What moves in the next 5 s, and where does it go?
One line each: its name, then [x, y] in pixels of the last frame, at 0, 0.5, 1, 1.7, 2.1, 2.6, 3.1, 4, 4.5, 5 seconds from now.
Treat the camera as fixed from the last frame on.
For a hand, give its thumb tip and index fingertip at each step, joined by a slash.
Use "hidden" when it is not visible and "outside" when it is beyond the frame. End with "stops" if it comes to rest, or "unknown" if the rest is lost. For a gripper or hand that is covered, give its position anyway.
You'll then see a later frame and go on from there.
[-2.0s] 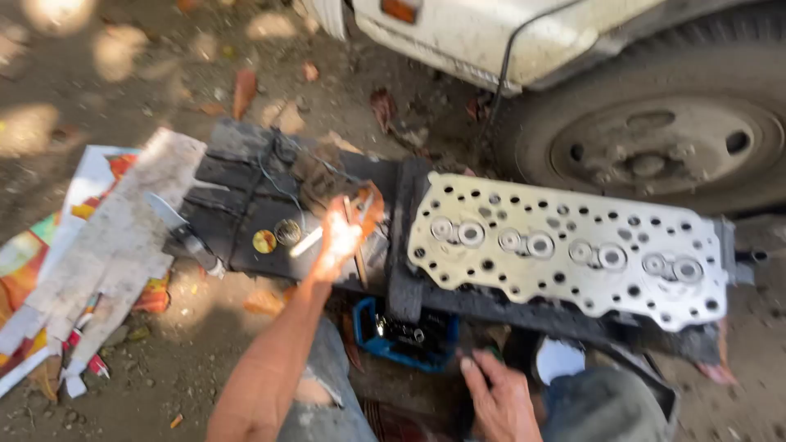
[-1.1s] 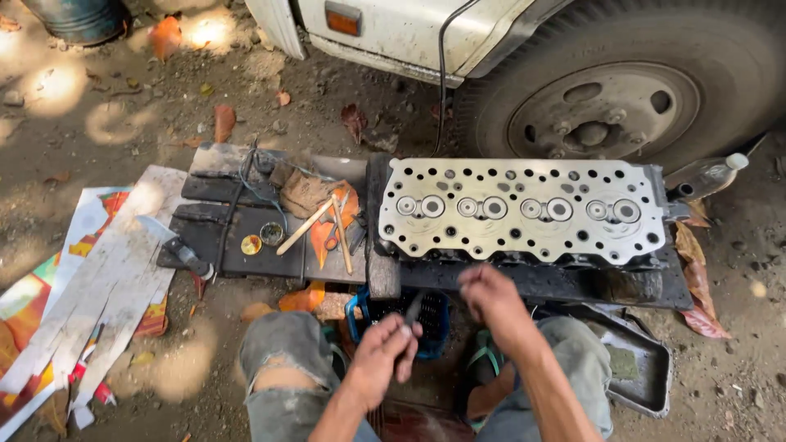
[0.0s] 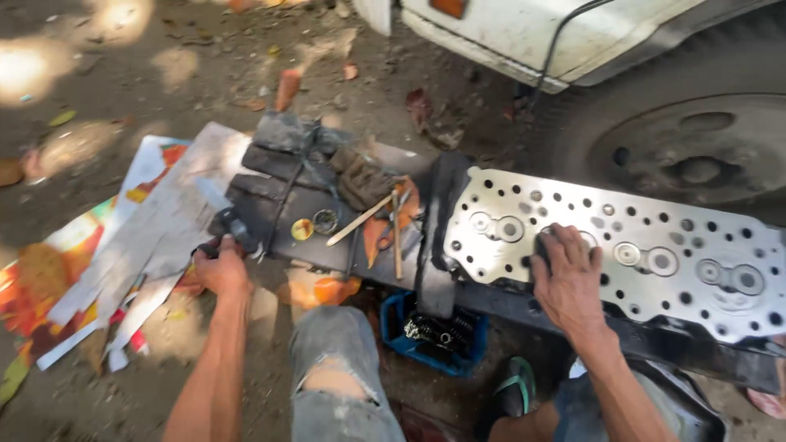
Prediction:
knife with black handle: [227, 217] [217, 231] [432, 415] outside outside outside [501, 435] [507, 420] [509, 423] [539, 387]
dark rubber strip: [206, 249] hidden hidden [450, 412] [468, 426] [463, 420] [491, 322] [513, 324] [519, 323] [524, 342]
round black rubber suction cup: [542, 244] [558, 280] stops
left hand: [224, 234]/[217, 238] [212, 233]/[197, 238] outside/[404, 405] [448, 411]/[455, 394] [470, 438]/[474, 432] [463, 437]/[464, 427] [493, 343]/[495, 337] [510, 341]/[512, 330] [516, 352]/[523, 340] [523, 357]/[528, 345]
right hand: [531, 257]/[541, 235] [563, 274]/[587, 255] [435, 393]/[417, 388] outside/[488, 415] outside outside outside/[465, 433] [484, 438]/[467, 425] [517, 438]/[482, 431] [524, 374]/[521, 374]

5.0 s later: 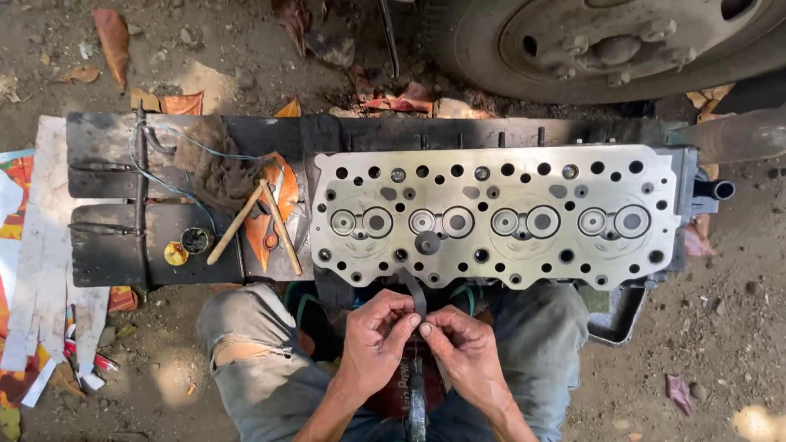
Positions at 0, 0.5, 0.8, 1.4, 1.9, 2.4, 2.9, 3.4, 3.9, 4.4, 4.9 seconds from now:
left hand: [415, 322]/[417, 310] [407, 327]/[407, 326] [406, 331]/[405, 329] [405, 332]/[407, 327] [408, 331]/[408, 327] stops

